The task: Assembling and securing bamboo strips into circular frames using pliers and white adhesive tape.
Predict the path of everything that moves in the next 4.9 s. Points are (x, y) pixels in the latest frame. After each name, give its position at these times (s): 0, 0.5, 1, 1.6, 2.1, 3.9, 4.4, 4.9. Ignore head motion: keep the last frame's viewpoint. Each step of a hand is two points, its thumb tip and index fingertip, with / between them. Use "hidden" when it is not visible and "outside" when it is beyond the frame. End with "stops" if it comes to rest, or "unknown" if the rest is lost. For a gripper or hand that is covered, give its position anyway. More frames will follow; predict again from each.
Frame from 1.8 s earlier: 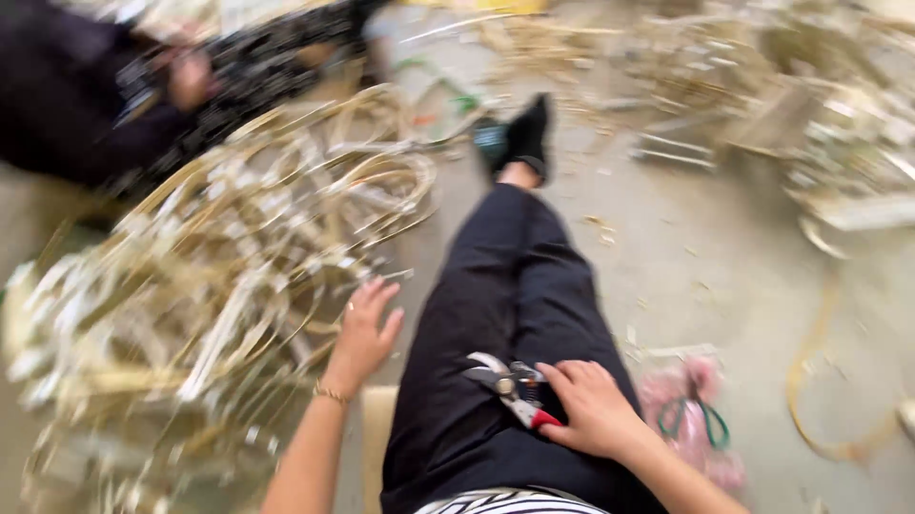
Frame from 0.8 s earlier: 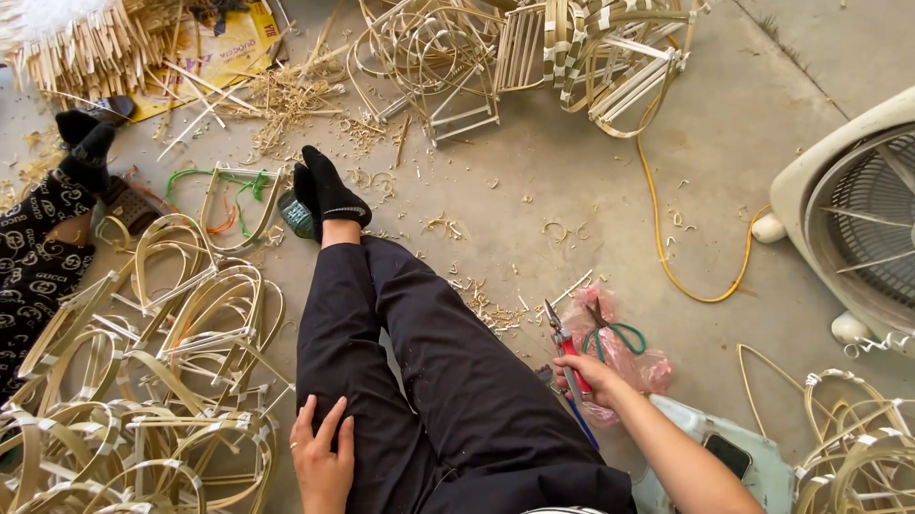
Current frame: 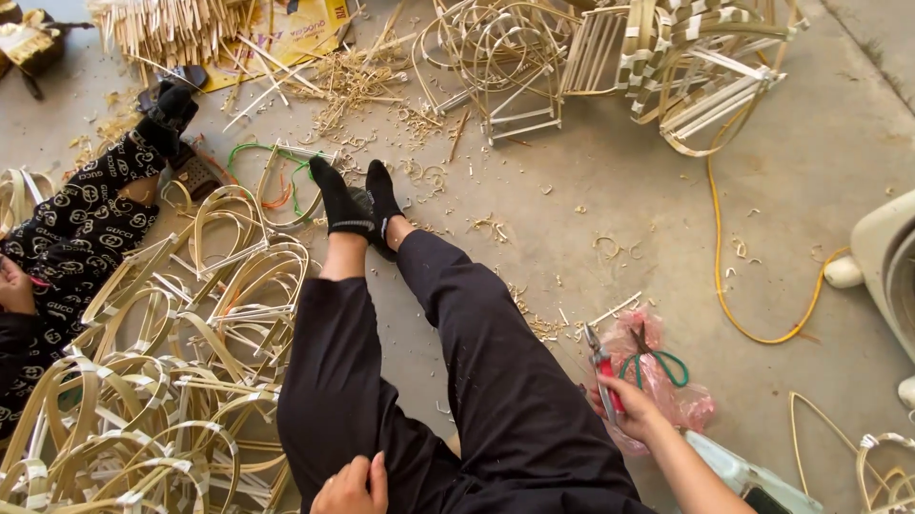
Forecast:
red-handled pruning shears: (605, 374) (640, 215) (664, 116) (568, 152) (563, 185) (548, 237) (648, 393) hidden
bunch of taped bamboo frames: (679, 64) (679, 64) (667, 40) (556, 97) (505, 145) (490, 201) (502, 238) (502, 238)
right hand: (599, 378)/(596, 385) (632, 234)/(651, 233) (655, 138)/(684, 126) (594, 155)/(579, 131) (581, 204)/(580, 183) (566, 232)/(556, 224) (648, 428)/(682, 393) (544, 276)/(564, 281)

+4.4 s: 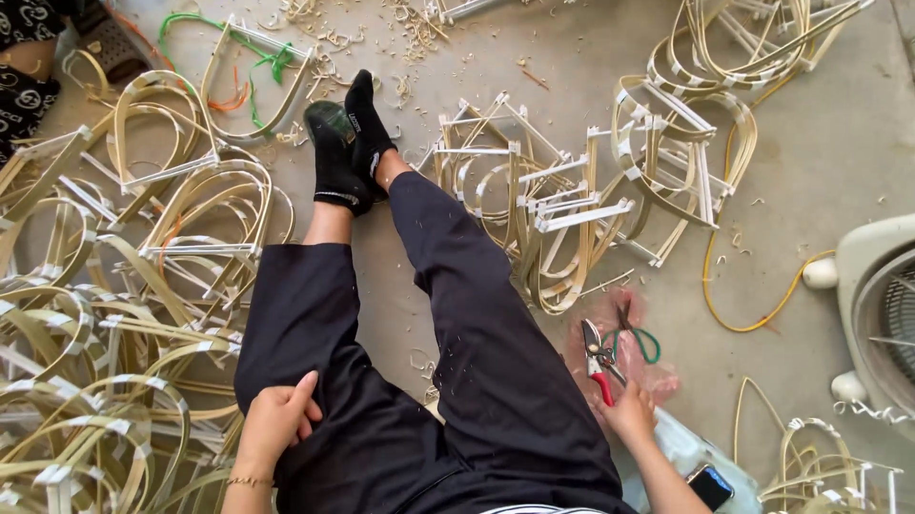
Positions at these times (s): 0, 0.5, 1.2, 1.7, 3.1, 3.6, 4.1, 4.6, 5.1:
U-shaped taped bamboo frame: (572, 243) (573, 237) (592, 268) (604, 254) (576, 406) (618, 370) (500, 292) (480, 326) (468, 364)
left hand: (312, 378)/(313, 420) (318, 381)/(321, 422) (301, 398)/(313, 429) (307, 398)/(317, 425) (465, 413)/(475, 396) (456, 472)/(447, 451) (396, 387)/(403, 365) (411, 386)/(431, 376) (409, 376)/(418, 363)
right hand: (595, 395)/(630, 367) (529, 248)/(547, 255) (602, 277)/(596, 283) (596, 313)/(598, 308) outside (587, 363)/(577, 338) (544, 393)/(546, 364) (511, 470)/(513, 424) (514, 493)/(514, 450)

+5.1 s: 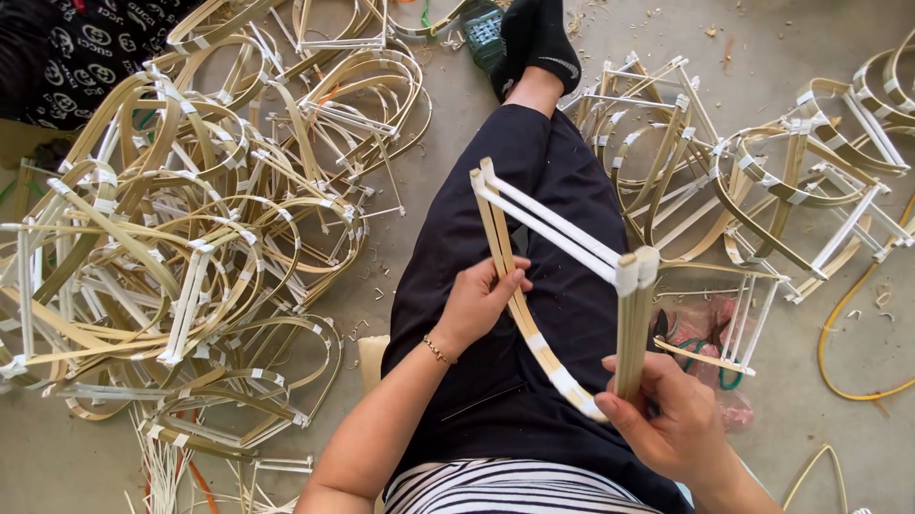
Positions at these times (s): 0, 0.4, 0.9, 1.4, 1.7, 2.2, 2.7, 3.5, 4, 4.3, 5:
red-handled pruning shears: hidden hidden hidden (668, 343) (668, 343) (668, 343) (668, 343) (668, 343) (657, 339) (686, 340) (641, 344)
U-shaped taped bamboo frame: (565, 293) (554, 304) (549, 318) (504, 372) (504, 374) (501, 366) (553, 339) (463, 299) (452, 314) (464, 357) (456, 409)
U-shaped taped bamboo frame: (708, 314) (708, 314) (708, 314) (708, 314) (708, 314) (708, 314) (700, 304) (822, 201) (756, 148) stops
left hand: (519, 273)/(528, 267) (471, 231)/(484, 223) (486, 279)/(497, 258) (584, 398)/(568, 395) (588, 417)/(577, 403) (578, 409)/(569, 394) (580, 375)/(599, 320) (460, 203)/(470, 189) (502, 271)/(517, 251) (517, 287)/(539, 266) (503, 299)/(528, 279)
right hand: (602, 397)/(615, 361) (612, 373)/(614, 343) (591, 348)/(583, 323) (631, 417)/(622, 432) (613, 410)/(633, 433) (590, 403)/(602, 422) (640, 340)/(650, 319) (765, 295)/(804, 268) (671, 363)/(687, 343) (707, 357)/(714, 339) (647, 383)/(654, 326)

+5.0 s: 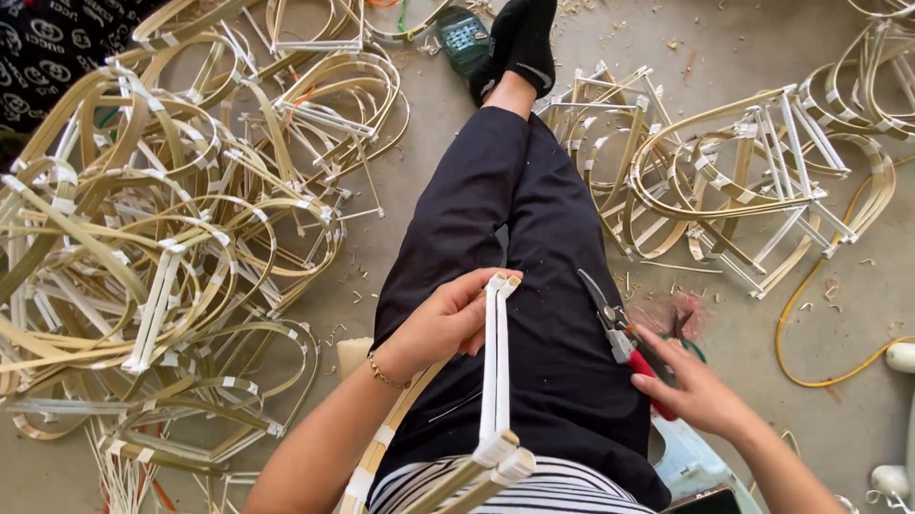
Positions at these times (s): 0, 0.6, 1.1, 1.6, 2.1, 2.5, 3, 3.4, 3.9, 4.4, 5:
red-handled pruning shears: (625, 343) (704, 327) (580, 376) (572, 368) (618, 327) (614, 272) (576, 319) (608, 344) (560, 368) (569, 363) (556, 349)
U-shaped taped bamboo frame: (450, 414) (444, 432) (488, 437) (490, 434) (483, 416) (474, 341) (425, 348) (467, 427) (476, 431) (476, 432) (475, 416)
left hand: (497, 300)/(521, 279) (499, 313)/(523, 295) (517, 333)/(535, 326) (517, 342)/(529, 345) (519, 321)/(540, 315) (430, 297)/(433, 236) (504, 275)/(515, 276) (495, 305)/(517, 277) (505, 322)/(526, 306) (503, 326)/(521, 313) (501, 323)/(513, 324)
right hand: (630, 381)/(634, 325) (680, 365)/(657, 339) (590, 436)/(579, 342) (583, 426)/(571, 336) (597, 387)/(600, 349) (570, 327)/(570, 277) (564, 389)/(544, 319) (597, 402)/(589, 335) (578, 408)/(565, 343) (583, 415)/(573, 323) (574, 389)/(563, 317)

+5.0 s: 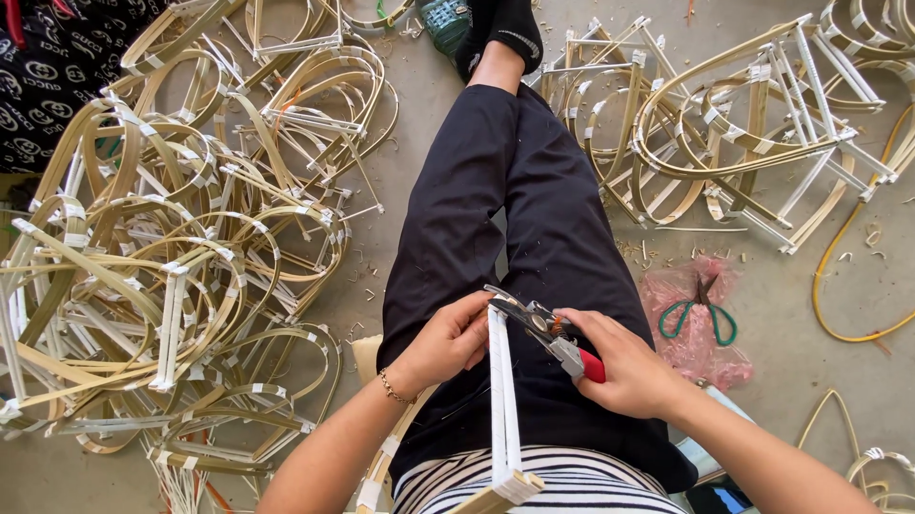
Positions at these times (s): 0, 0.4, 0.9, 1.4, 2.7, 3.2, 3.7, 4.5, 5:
red-handled pruning shears: (555, 340) (573, 280) (661, 295) hidden hidden hidden hidden hidden hidden
U-shaped taped bamboo frame: (457, 421) (438, 426) outside outside hidden hidden hidden hidden hidden
U-shaped taped bamboo frame: (729, 104) (729, 104) (729, 104) (729, 104) (545, 278) (500, 321) (477, 365) (372, 438) outside
left hand: (496, 319)/(509, 318) (478, 305)/(494, 297) (149, 362)/(160, 351) (612, 505)/(650, 481) (433, 240)/(465, 225) (437, 271)/(432, 230) (430, 290)/(424, 251) (411, 276)/(416, 239) (346, 243)/(393, 236)
right hand: (579, 378)/(561, 306) (578, 328)/(574, 293) (645, 321)/(669, 314) (660, 230)/(670, 211) (574, 360)/(574, 351) (627, 287)/(600, 240) (601, 341)/(596, 289) (557, 411)/(555, 357) (579, 390)/(555, 354)

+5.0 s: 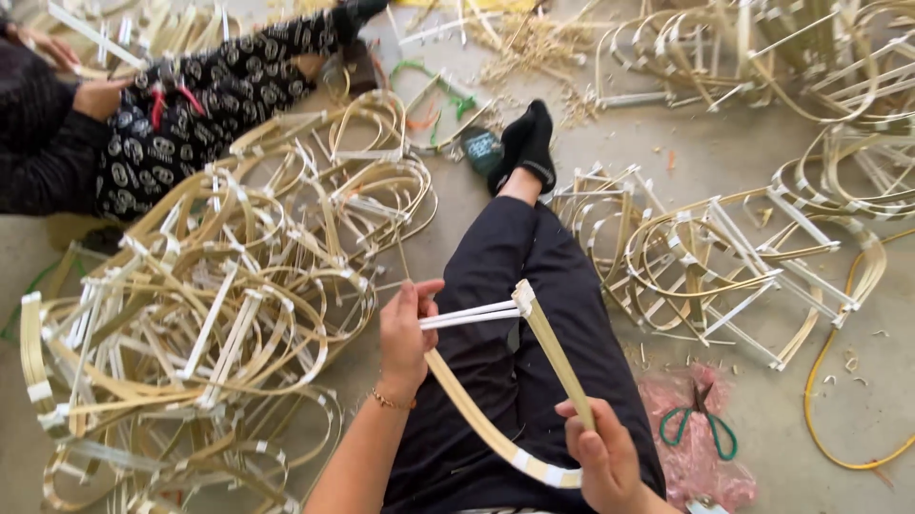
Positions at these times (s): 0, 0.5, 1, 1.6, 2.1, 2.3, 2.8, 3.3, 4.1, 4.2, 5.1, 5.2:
U-shaped taped bamboo frame: (508, 378) (513, 362) (366, 291) (366, 291) hidden hidden hidden hidden hidden hidden hidden hidden
U-shaped taped bamboo frame: (698, 257) (698, 257) (698, 257) (718, 245) (568, 340) (536, 326) (573, 290) (548, 326) (581, 366) (581, 373) (683, 421) (682, 411)
left hand: (406, 285)/(441, 288) (377, 281)/(399, 290) unknown
right hand: (588, 438)/(566, 410) (556, 370)/(541, 355) (637, 310)/(643, 296) (665, 339)/(670, 329) (618, 426)/(642, 383) (593, 431)/(597, 393) (613, 407)/(617, 366) (594, 438)/(605, 395) (586, 463)/(601, 429) (584, 466)/(597, 432) (620, 392)/(617, 357) (619, 393)/(616, 358)

